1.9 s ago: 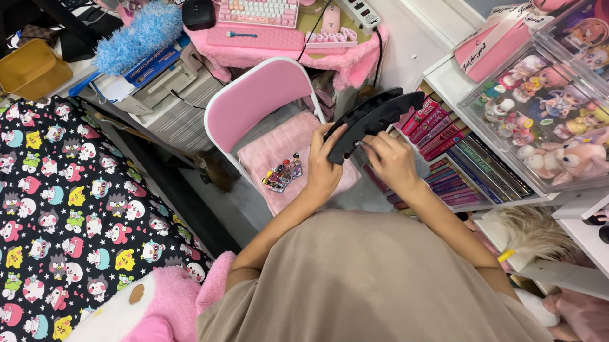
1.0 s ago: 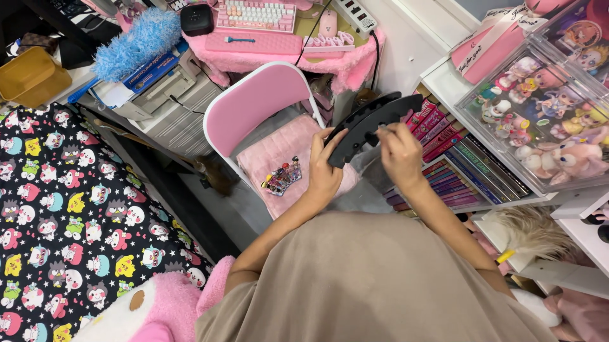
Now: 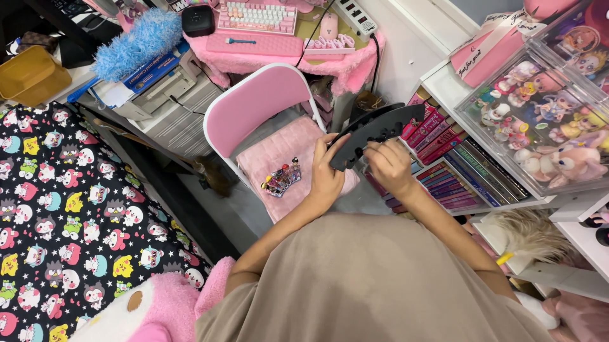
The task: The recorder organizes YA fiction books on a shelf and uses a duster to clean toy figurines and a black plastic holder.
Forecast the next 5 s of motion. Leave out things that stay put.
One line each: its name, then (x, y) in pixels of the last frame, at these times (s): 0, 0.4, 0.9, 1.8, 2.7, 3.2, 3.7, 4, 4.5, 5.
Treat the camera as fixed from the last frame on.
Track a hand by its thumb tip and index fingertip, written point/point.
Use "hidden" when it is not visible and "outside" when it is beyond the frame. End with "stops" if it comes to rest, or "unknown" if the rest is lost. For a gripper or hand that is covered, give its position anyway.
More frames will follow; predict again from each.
gray sock cloth: (407, 154) (370, 160) (385, 162) (386, 161) (397, 176) (394, 160) (400, 182) (385, 172) (372, 194) (402, 150)
right hand: (370, 153)/(368, 151) (356, 184)/(349, 179) (386, 139)/(387, 135) (392, 146)/(392, 138) (403, 149)/(408, 144) (388, 156)/(394, 145) (418, 139)/(415, 137) (395, 139)/(395, 128) (354, 169)/(348, 152) (368, 159)/(354, 143)

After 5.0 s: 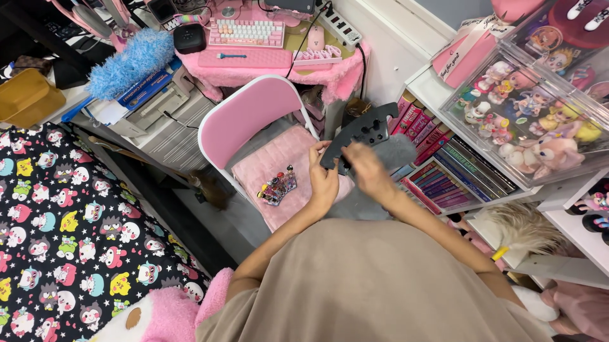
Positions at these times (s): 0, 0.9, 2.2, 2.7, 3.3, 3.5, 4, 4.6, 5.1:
black curved plastic holder: (360, 132) (360, 143) (370, 146) (362, 148) (358, 151) (356, 150) (357, 135) (307, 118) (342, 142)
gray sock cloth: (393, 154) (418, 156) (348, 195) (424, 156) (374, 185) (367, 170) (368, 175) (369, 174) (372, 149)
left hand: (336, 158)/(337, 147) (333, 162)/(332, 155) (346, 164)/(347, 156) (340, 163)/(342, 156) (337, 149)/(337, 143) (337, 146)/(338, 139) (350, 157)/(344, 148) (297, 119)/(299, 110) (338, 148)/(342, 129)
right hand: (361, 165)/(346, 149) (437, 139)/(443, 134) (355, 181)/(344, 171) (395, 150)/(386, 134) (387, 155)/(384, 138) (379, 155)/(381, 138) (393, 142)/(390, 139) (406, 157)/(398, 153) (369, 172)/(366, 159)

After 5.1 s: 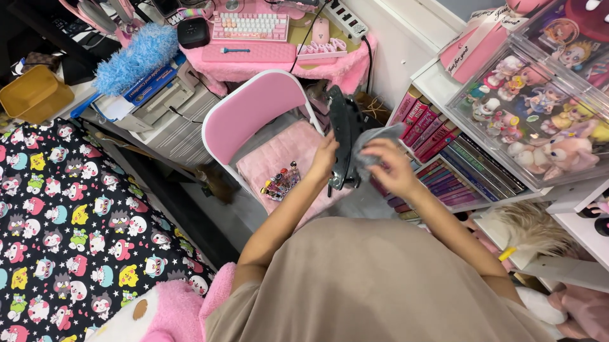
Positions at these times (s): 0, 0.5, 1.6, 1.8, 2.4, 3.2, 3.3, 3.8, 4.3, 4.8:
black curved plastic holder: (344, 136) (345, 141) (335, 128) (346, 142) (344, 128) (343, 122) (345, 125) (330, 120) (333, 121) (353, 124)
gray sock cloth: (373, 143) (381, 120) (351, 157) (374, 118) (372, 125) (377, 153) (378, 158) (385, 131) (366, 120) (375, 118)
left hand: (340, 142)/(344, 123) (343, 146)/(346, 134) (334, 123)/(347, 121) (352, 142)/(362, 137) (334, 127)/(341, 116) (341, 136)/(343, 125) (341, 141)/(340, 126) (337, 132)/(323, 119) (347, 138)/(330, 123) (357, 140)/(353, 131)
right hand: (370, 166)/(367, 153) (370, 161)/(364, 150) (353, 175)/(350, 159) (372, 130)/(373, 111) (389, 124)/(379, 115) (385, 142)/(389, 114) (390, 144)/(388, 116) (398, 144)/(404, 126) (371, 157)/(367, 142) (371, 145)/(378, 121)

